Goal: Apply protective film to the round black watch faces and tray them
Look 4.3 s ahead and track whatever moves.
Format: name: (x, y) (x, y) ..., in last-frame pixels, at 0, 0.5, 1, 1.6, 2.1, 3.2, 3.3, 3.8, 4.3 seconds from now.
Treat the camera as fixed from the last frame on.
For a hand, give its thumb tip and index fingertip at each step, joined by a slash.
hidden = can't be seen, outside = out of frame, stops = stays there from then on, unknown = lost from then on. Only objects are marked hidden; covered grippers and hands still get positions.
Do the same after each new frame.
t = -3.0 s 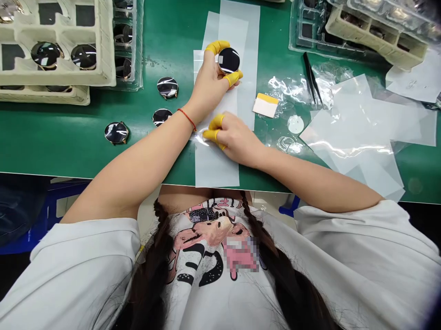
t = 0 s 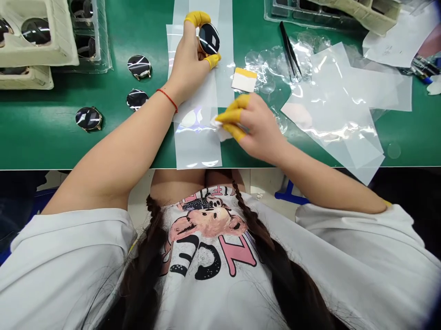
round black watch face: (209, 39) (209, 41) (210, 39) (210, 37) (128, 85) (194, 175) (193, 176) (192, 172) (189, 169)
small white wiping cloth: (219, 126) (199, 172) (192, 159) (191, 140) (230, 78) (169, 141) (161, 110) (178, 118) (203, 40)
left hand: (211, 61)/(213, 31) (211, 62)/(206, 26) (210, 63)/(213, 28) (215, 58)/(211, 27) (165, 130)/(172, 94) (184, 179)/(199, 179) (186, 178)/(202, 177) (186, 176)/(197, 176) (186, 173)/(199, 171)
right hand: (222, 125)/(211, 122) (205, 164)/(199, 165) (194, 158)/(190, 159) (191, 141)/(191, 140) (226, 90)/(220, 89) (170, 134)/(175, 137) (165, 108)/(169, 116) (182, 106)/(186, 116) (201, 37)/(205, 44)

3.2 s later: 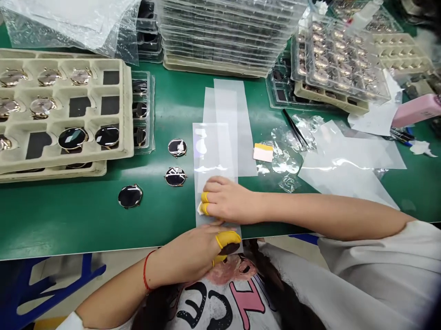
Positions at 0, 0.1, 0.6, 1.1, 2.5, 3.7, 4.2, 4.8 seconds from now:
round black watch face: (229, 247) (227, 247) (225, 243) (224, 242) (225, 243) (226, 146) (195, 196) (209, 171)
small white wiping cloth: (201, 208) (192, 178) (213, 189) (227, 121) hidden (228, 259) (275, 145) (275, 145)
long translucent film sheet: (214, 174) (214, 174) (214, 174) (214, 174) (214, 174) (214, 174) (214, 174) (231, 233)
left hand: (220, 253)/(234, 252) (220, 251)/(236, 249) (221, 249)/(231, 248) (221, 247)/(234, 245) (223, 247)/(232, 246) (229, 161)/(228, 139) (215, 206)/(191, 178) (223, 185)/(208, 160)
right hand: (203, 203)/(205, 202) (198, 178)/(199, 181) (217, 182)/(218, 186) (226, 122)/(228, 124) (232, 130)/(231, 133) (243, 284)/(232, 280) (254, 234)/(245, 211) (273, 309)/(244, 283)

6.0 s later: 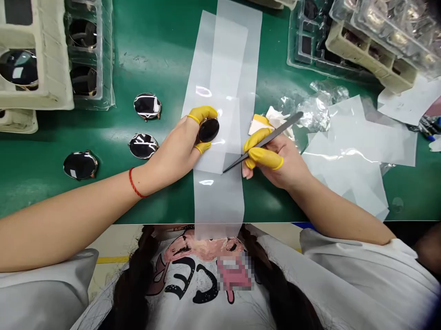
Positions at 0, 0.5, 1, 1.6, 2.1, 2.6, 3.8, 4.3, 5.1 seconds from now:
round black watch face: (208, 130) (206, 131) (206, 132) (205, 132) (205, 131) (220, 156) (222, 158) stops
black tweezers: (263, 142) (269, 149) (261, 148) (258, 147) (330, 155) (316, 142) (323, 136) (328, 139) (331, 140)
clear round protective film: hidden hidden hidden hidden hidden (223, 165) (224, 154) stops
left hand: (212, 146)/(215, 123) (204, 146)/(214, 122) (203, 145)/(214, 122) (204, 145)/(214, 122) (204, 144)/(213, 120) (222, 170)/(228, 134) (222, 173)/(230, 140) stops
right hand: (246, 150)/(244, 151) (266, 154)/(248, 146) (230, 157)/(235, 151) (226, 158)/(232, 152) (265, 163)/(271, 157) (283, 149)/(271, 146) (286, 139)/(279, 136) (285, 145)/(283, 139) (282, 147)/(284, 140)

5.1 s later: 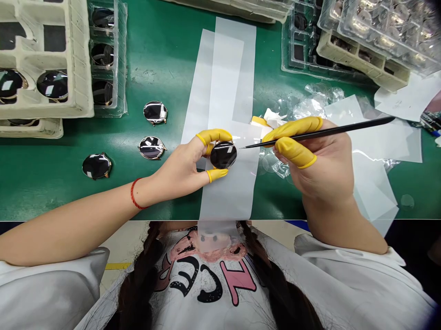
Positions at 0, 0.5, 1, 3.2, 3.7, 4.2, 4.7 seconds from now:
round black watch face: (223, 155) (222, 152) (223, 155) (171, 86) stops
round black watch face: hidden hidden hidden (198, 117) (225, 152) (215, 144) (223, 148)
black tweezers: (319, 134) (323, 135) (315, 132) (261, 127) (248, 139) (276, 128) (306, 116)
left hand: (223, 171)/(230, 140) (223, 170)/(228, 140) (223, 171)/(230, 141) (205, 134)/(212, 125) (239, 168)/(232, 132) (227, 162)/(219, 122) (233, 168)/(228, 134)
right hand: (276, 142)/(278, 136) (279, 143)/(281, 137) (273, 138)/(271, 136) (244, 142)/(234, 141) (231, 152)/(233, 149) (302, 110)/(316, 99) (282, 117)/(276, 111)

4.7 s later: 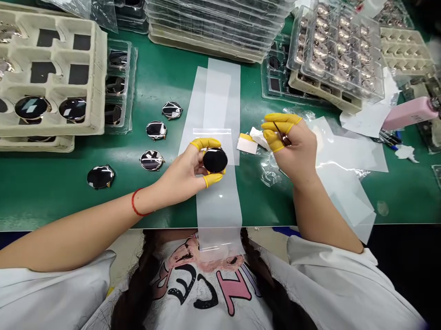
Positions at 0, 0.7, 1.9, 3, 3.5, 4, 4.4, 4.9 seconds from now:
round black watch face: (215, 160) (218, 164) (218, 162) (192, 130) (207, 156) (203, 155) (202, 156) (194, 147)
small white wiping cloth: (259, 137) (259, 138) (245, 151) (268, 125) (274, 120) stops
black tweezers: (281, 135) (279, 139) (255, 169) (299, 129) (285, 126) (272, 125) (264, 127) (262, 129)
left hand: (223, 177)/(218, 149) (223, 179)/(222, 153) (225, 178)/(223, 149) (209, 149)/(195, 122) (209, 164)/(208, 144) (207, 163)/(207, 143) (205, 163)/(203, 146) (198, 156)/(187, 138)
right hand: (263, 135)/(259, 130) (261, 142)/(253, 136) (247, 155)/(236, 151) (274, 132)/(273, 116) (292, 101)/(267, 126) (257, 123)/(257, 125) (256, 125)/(254, 127) (255, 124)/(253, 125)

